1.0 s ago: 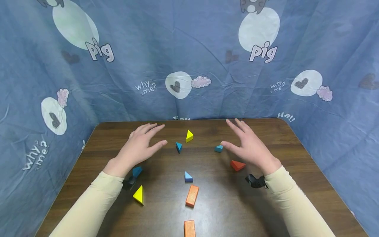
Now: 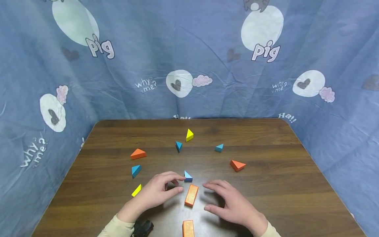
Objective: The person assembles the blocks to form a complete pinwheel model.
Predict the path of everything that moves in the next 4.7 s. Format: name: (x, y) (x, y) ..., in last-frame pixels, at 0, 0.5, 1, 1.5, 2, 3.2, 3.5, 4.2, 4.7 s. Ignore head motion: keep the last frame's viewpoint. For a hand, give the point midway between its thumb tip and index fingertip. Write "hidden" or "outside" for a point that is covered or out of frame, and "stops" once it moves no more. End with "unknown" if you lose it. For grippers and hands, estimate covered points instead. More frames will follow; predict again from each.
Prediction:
orange rectangular block: (188, 230) (188, 230) (188, 230) (188, 230) (189, 229) (191, 221) (191, 218) stops
left hand: (179, 183) (183, 188) (185, 190) (185, 192) stops
right hand: (198, 195) (189, 222) (187, 229) (186, 230) (186, 228) (187, 220) (187, 219) stops

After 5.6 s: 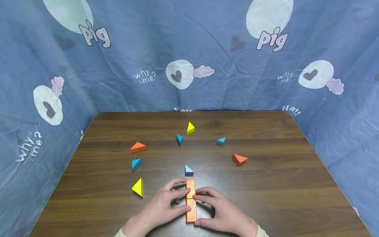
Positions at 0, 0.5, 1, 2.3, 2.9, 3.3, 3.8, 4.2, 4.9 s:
right hand: (188, 208) (192, 202) (192, 168) (183, 170) (185, 173) stops

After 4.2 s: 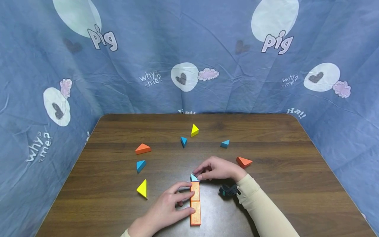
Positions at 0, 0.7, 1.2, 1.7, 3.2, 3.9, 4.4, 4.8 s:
red-orange triangular block: (244, 162) (244, 162) (244, 162) (244, 162) (241, 162) (216, 162) (207, 165) (204, 169)
right hand: (190, 176) (190, 178) (213, 161) (242, 159) (240, 164) (216, 163) (207, 166) (205, 169)

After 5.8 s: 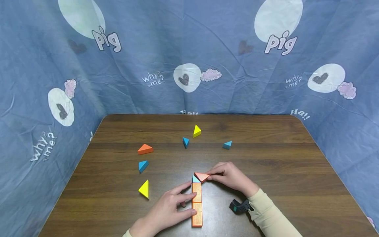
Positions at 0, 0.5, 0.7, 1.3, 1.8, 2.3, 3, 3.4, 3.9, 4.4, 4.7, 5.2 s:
small blue triangular block: (228, 145) (228, 145) (228, 145) (228, 145) (228, 145) (228, 145) (228, 145) (228, 145) (227, 145) (224, 146) (215, 152) (203, 161)
right hand: (201, 176) (201, 177) (201, 177) (200, 175) (200, 175) (201, 173) (225, 144) (227, 141) (222, 143) (219, 145) (211, 150) (199, 159)

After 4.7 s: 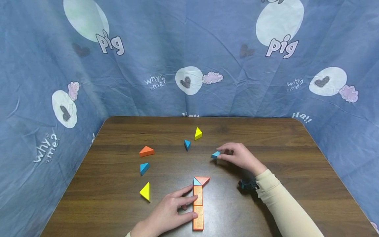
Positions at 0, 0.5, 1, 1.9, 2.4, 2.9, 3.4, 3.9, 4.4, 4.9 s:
small blue triangular block: (216, 155) (204, 163) (200, 169) (198, 172) stops
right hand: (212, 153) (200, 162) (195, 168) (194, 167) (193, 170) (193, 170) (196, 159) (200, 136) (195, 132) (194, 133)

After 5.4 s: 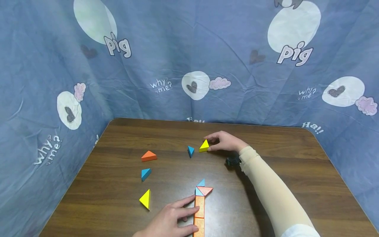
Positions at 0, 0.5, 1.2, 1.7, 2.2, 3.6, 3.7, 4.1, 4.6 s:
yellow triangular block: (204, 146) (204, 147) (206, 150) (205, 156) (202, 165) (199, 172) (199, 172) (200, 173) (199, 176)
right hand: (200, 143) (200, 144) (202, 148) (202, 153) (198, 162) (194, 167) stops

